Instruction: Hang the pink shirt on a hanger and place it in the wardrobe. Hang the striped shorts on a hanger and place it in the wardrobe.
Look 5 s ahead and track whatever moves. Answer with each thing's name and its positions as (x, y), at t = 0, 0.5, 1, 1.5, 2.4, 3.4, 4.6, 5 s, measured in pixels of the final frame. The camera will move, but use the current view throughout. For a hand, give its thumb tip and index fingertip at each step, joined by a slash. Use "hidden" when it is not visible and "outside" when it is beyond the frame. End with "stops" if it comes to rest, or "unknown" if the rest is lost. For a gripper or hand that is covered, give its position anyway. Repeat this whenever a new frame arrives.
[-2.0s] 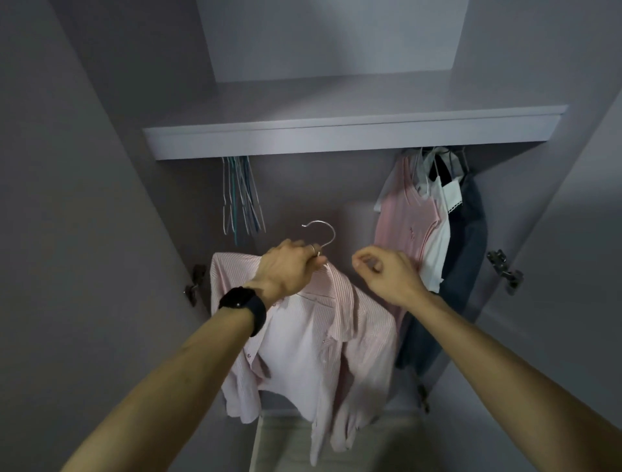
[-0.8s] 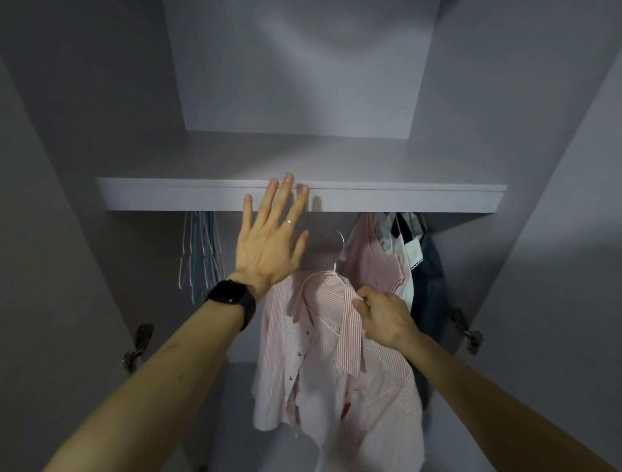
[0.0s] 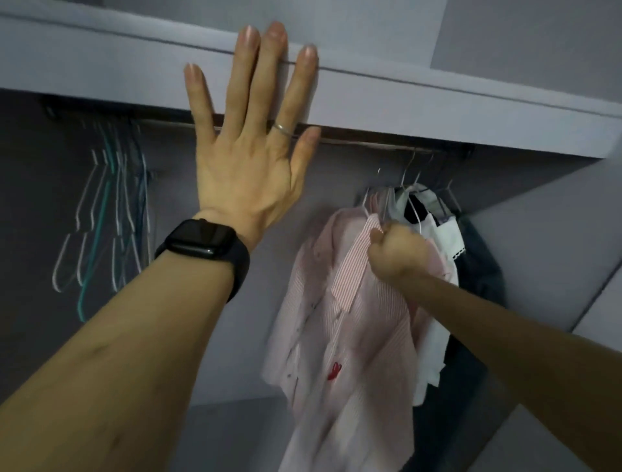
pink striped shirt: (350, 336) (356, 311) (315, 398) stops
white wire hanger: (365, 207) (394, 186) hidden hidden hidden hidden hidden hidden
left hand: (308, 122)/(296, 50) (310, 125)/(300, 53) (310, 141)/(294, 59) (347, 187)/(324, 104) unknown
right hand: (377, 231)/(385, 236) (397, 224)/(405, 221) (413, 215)/(403, 216) (598, 274)/(572, 245) unknown

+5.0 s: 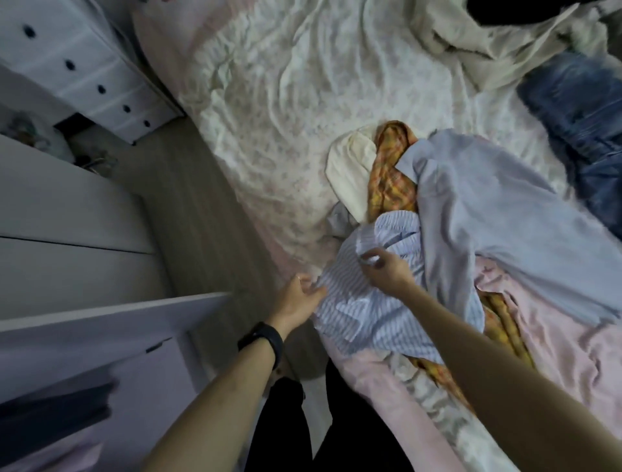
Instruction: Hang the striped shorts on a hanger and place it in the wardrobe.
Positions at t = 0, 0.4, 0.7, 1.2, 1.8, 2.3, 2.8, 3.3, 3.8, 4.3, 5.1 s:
blue striped shorts: (374, 297) (412, 297) (414, 300) (394, 327) (193, 386) outside outside outside outside outside outside
left hand: (328, 284)/(313, 281) (398, 304)/(377, 298) (389, 310)/(384, 304) (348, 318)/(349, 317) (149, 396)/(145, 393) outside unknown
right hand: (362, 264)/(363, 261) (366, 333)/(366, 328) (378, 346)/(378, 340) (393, 280)/(391, 254) (265, 342)/(288, 307) outside outside outside outside outside outside

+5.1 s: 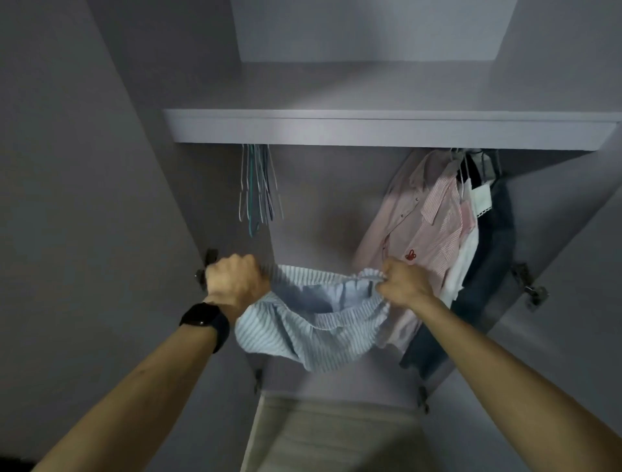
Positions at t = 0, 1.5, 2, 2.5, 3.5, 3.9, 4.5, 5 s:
blue striped shorts: (313, 321) (197, 328) (195, 329) (197, 343) (349, 383) (348, 369) (322, 373) (328, 357)
white wire hanger: hidden (276, 174) (267, 182) (300, 179) (366, 260) (372, 254) (333, 249) (377, 252)
left hand: (259, 271)/(247, 270) (166, 248)/(153, 204) (176, 252)/(168, 209) (175, 262)/(171, 225) (319, 307)/(327, 294) (334, 313)/(332, 303) (307, 313)/(315, 305) (316, 294)/(331, 269)
right hand: (377, 285)/(383, 281) (283, 192)/(292, 191) (262, 202)/(270, 206) (303, 199)/(307, 214) (379, 373)/(388, 374) (401, 271)/(387, 286) (342, 261)/(352, 274) (374, 233)/(375, 254)

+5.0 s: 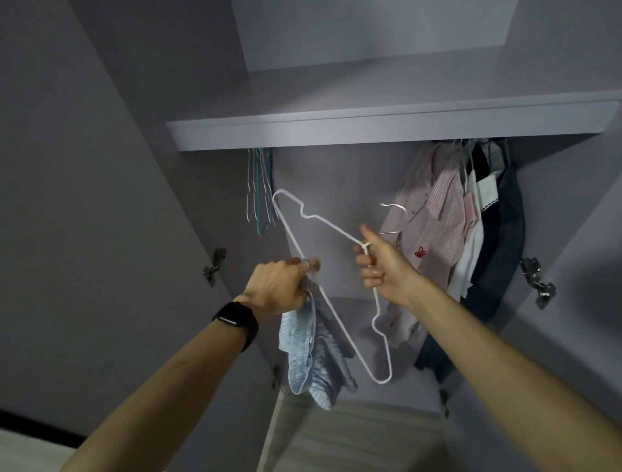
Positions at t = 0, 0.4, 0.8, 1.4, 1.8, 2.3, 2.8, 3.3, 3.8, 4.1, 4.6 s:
blue striped shorts: (313, 348) (301, 325) (333, 303) (343, 323) (376, 315) (330, 289) (318, 330) (342, 334) (371, 352) (350, 345) (359, 358)
white wire hanger: (362, 247) (414, 230) (391, 227) (391, 266) (343, 235) (300, 222) (313, 264) (346, 274) (393, 282) (382, 286) (371, 296)
left hand: (303, 289)/(319, 265) (309, 253)/(303, 255) (324, 217)/(324, 225) (272, 243)/(262, 242) (344, 260)/(342, 242) (314, 214)/(296, 236) (314, 255)/(307, 271) (284, 283)/(281, 277) (255, 313)/(253, 312) (287, 316)/(279, 318) (307, 330)/(300, 288)
right hand: (359, 229)/(359, 249) (412, 216)/(422, 246) (394, 229)/(396, 247) (396, 259)/(417, 276) (334, 217)/(356, 246) (416, 282)/(428, 303) (380, 268)/(385, 248) (341, 273)/(367, 288) (395, 275)/(413, 295) (387, 280)/(403, 300) (371, 290)/(391, 308)

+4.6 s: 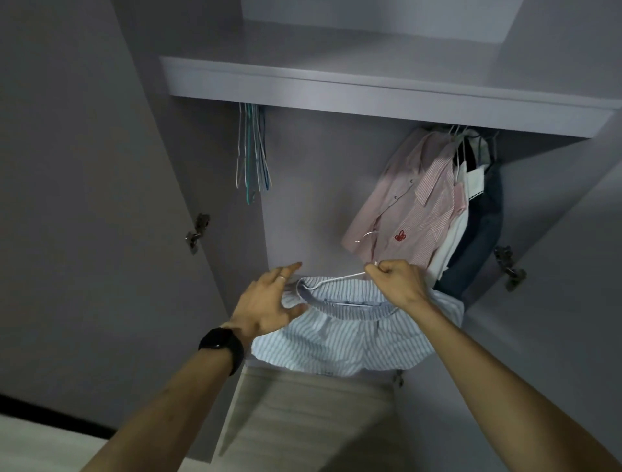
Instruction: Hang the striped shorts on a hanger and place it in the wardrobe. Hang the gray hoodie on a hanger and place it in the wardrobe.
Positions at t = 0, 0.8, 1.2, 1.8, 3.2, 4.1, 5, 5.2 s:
blue striped shorts: (355, 331) (321, 320) (353, 317) (395, 259) (402, 209) (420, 212) stops
white wire hanger: (369, 272) (327, 257) (347, 227) (395, 186) (427, 153) (454, 149) stops
left hand: (304, 303)/(298, 261) (324, 257)/(324, 257) (340, 225)/(344, 220) (374, 127)/(372, 78) (376, 121)/(371, 78) (424, 284)/(424, 247) outside outside
right hand: (370, 266)/(389, 284) (368, 300)/(372, 301) (395, 277)/(405, 284) (404, 221)/(404, 228) (427, 176)/(436, 182) (494, 298)/(491, 283) outside unknown

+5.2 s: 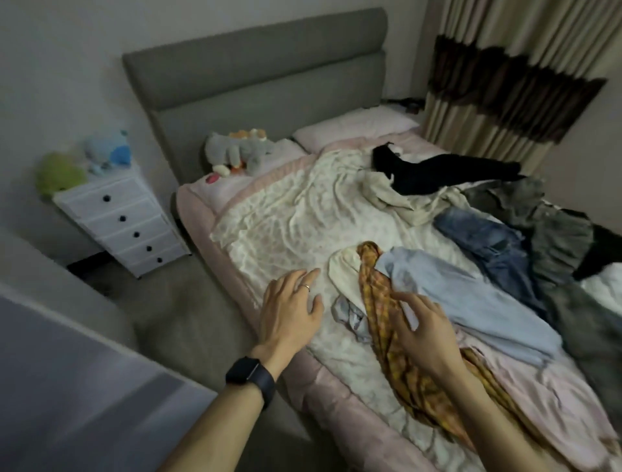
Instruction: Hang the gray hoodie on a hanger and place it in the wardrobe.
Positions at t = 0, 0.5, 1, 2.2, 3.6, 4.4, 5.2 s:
gray hoodie with lettering: (466, 300) (466, 300) (466, 300) (511, 267) outside outside outside
left hand: (318, 295)/(313, 270) (377, 260)/(377, 242) (358, 263)/(359, 250) (477, 235)/(471, 235) outside/(21, 435) unknown
right hand: (392, 311)/(390, 298) (431, 273)/(431, 264) (386, 252)/(399, 260) (547, 188)/(551, 196) (121, 459)/(83, 451) outside outside

